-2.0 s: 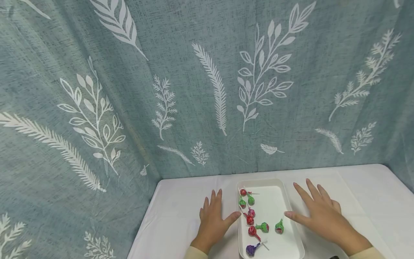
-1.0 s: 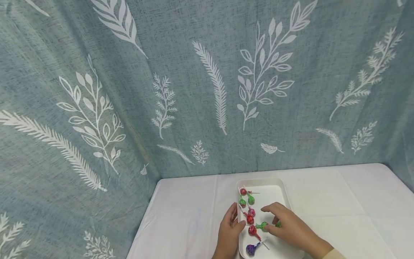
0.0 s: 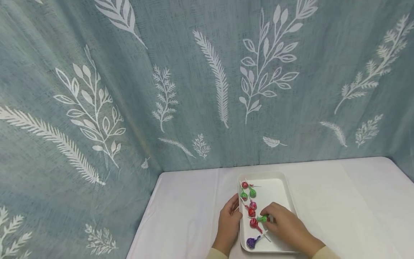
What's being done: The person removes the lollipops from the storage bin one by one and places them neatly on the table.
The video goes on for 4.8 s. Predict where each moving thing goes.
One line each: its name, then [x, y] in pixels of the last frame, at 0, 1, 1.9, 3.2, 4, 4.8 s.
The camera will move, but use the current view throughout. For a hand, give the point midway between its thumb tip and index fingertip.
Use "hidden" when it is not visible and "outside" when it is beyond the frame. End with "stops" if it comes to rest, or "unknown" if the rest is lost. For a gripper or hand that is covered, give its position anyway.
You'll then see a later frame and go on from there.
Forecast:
green lollipop: [264, 219] [283, 194] [307, 182] [314, 183] hidden [315, 184]
right hand: [253, 217] [271, 192] [295, 178] [305, 178] [291, 174] [254, 194]

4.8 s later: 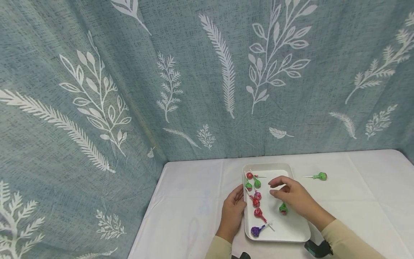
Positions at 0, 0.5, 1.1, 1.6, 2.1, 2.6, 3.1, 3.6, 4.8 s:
red lollipop: [259, 214] [259, 214] [256, 214] [259, 212] [263, 203] [272, 192] [285, 182] [298, 179] [322, 181]
right hand: [259, 186] [247, 202] [244, 214] [245, 212] [249, 202] [259, 189] [272, 181] [284, 176] [310, 177]

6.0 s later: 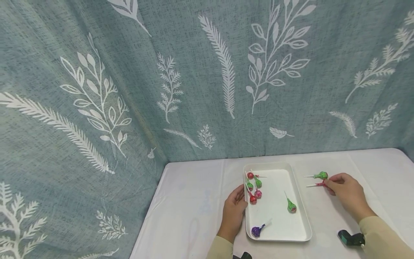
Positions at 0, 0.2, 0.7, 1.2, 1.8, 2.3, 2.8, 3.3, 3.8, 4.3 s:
right hand: [316, 179] [317, 179] [320, 176] [312, 172] [287, 174] [268, 186] [253, 204] [248, 220] [242, 227] [244, 228]

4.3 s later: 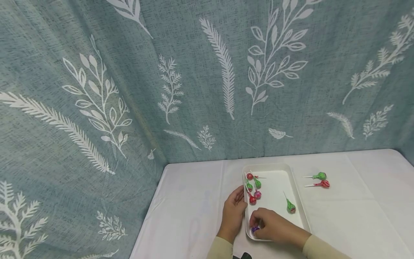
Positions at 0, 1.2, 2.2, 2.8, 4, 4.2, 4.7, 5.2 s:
purple lollipop: [255, 229] [270, 202] [286, 191] [296, 189] [321, 189] [324, 191] [327, 191] [328, 189]
right hand: [244, 229] [256, 199] [273, 189] [283, 187] [305, 186] [309, 187] [316, 186] [319, 185]

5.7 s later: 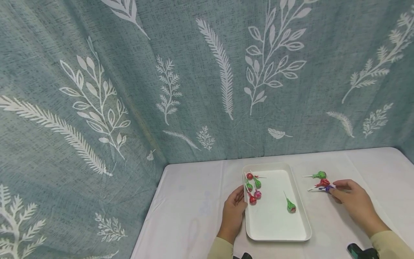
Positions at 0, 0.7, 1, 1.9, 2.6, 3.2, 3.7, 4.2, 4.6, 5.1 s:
green lollipop: [291, 206] [291, 206] [291, 206] [291, 206] [281, 216] [278, 214] [275, 214] [273, 213] [273, 208] [281, 200]
right hand: [321, 184] [310, 180] [299, 182] [269, 192] [262, 199] [263, 209] [261, 212] [259, 211] [260, 206] [268, 198]

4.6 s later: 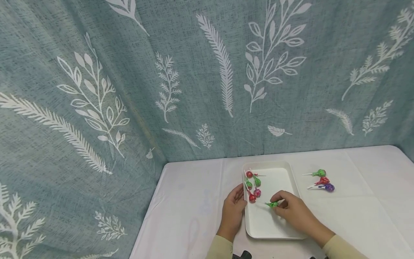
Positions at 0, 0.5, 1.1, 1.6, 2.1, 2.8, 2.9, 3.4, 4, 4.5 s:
green lollipop: [274, 204] [282, 197] [290, 195] [302, 193] [316, 191] [328, 192] [329, 192] [329, 194] [331, 193] [324, 192]
right hand: [261, 203] [269, 195] [277, 194] [290, 189] [303, 186] [317, 186] [318, 187] [321, 188] [322, 184] [309, 179]

